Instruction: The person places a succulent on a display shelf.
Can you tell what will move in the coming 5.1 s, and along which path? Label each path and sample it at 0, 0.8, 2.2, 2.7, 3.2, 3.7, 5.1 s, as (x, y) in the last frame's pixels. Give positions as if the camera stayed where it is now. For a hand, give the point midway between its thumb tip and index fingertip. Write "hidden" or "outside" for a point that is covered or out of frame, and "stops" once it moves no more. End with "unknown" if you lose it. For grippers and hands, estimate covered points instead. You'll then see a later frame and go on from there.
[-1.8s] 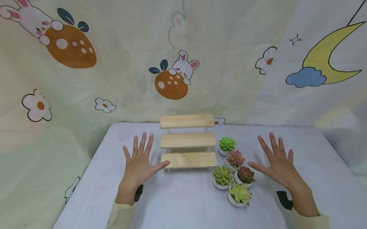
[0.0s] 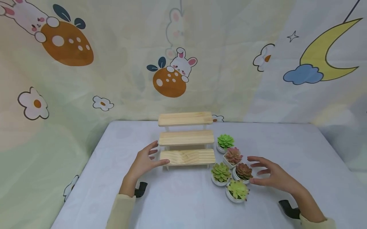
dark red-green succulent in round white pot: (243, 173) (243, 173) (249, 167) (245, 160) (237, 147) (231, 130) (206, 112)
left hand: (164, 151) (168, 158) stops
right hand: (250, 169) (244, 174) (251, 168) (247, 161) (240, 148) (233, 131) (209, 112)

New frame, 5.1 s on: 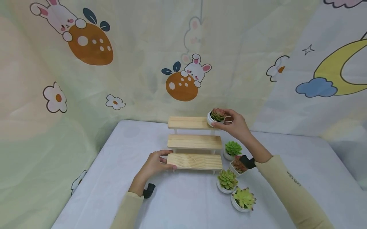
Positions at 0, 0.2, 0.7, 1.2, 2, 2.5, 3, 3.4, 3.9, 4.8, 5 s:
right hand: (219, 117) (218, 117) (217, 117) (217, 119) (224, 124) (235, 133) (245, 145) (247, 157) (244, 168) stops

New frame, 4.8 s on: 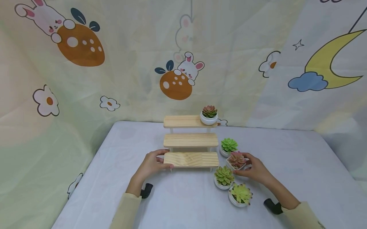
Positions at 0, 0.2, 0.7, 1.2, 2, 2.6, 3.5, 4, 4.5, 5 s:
pink succulent in square white pot: (237, 162) (237, 162) (242, 159) (238, 153) (223, 143) (196, 134) (180, 116) (180, 113) stops
right hand: (238, 165) (238, 165) (242, 161) (239, 154) (223, 144) (195, 135) (179, 118) (179, 114) (178, 113) (180, 117)

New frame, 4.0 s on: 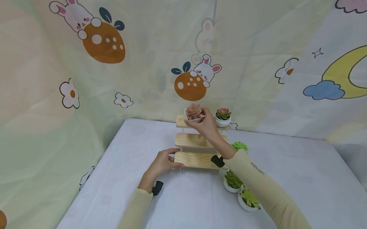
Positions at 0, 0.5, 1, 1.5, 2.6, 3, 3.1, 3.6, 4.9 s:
pale yellow-green succulent in round white pot: (249, 200) (249, 200) (249, 200) (249, 200) (249, 200) (249, 200) (249, 200) (250, 196) (256, 189)
right hand: (193, 115) (192, 114) (193, 118) (200, 128) (242, 171) (249, 188) (250, 191) (250, 198) (255, 190)

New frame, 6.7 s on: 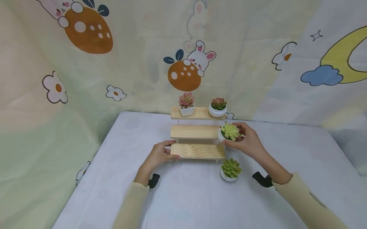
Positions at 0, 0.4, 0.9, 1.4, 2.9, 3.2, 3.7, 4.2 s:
pale yellow-green succulent in round white pot: (229, 134) (223, 129) (218, 127) stops
right hand: (230, 133) (224, 128) (220, 127) (221, 128) (233, 168) (232, 172) (232, 172) (232, 168)

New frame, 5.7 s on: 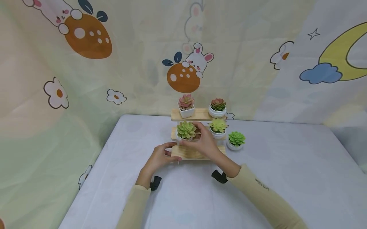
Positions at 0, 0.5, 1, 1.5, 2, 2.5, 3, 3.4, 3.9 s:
right hand: (186, 133) (187, 131) (187, 130) (188, 129) (190, 138) (201, 151) (236, 143) (241, 141) (238, 142)

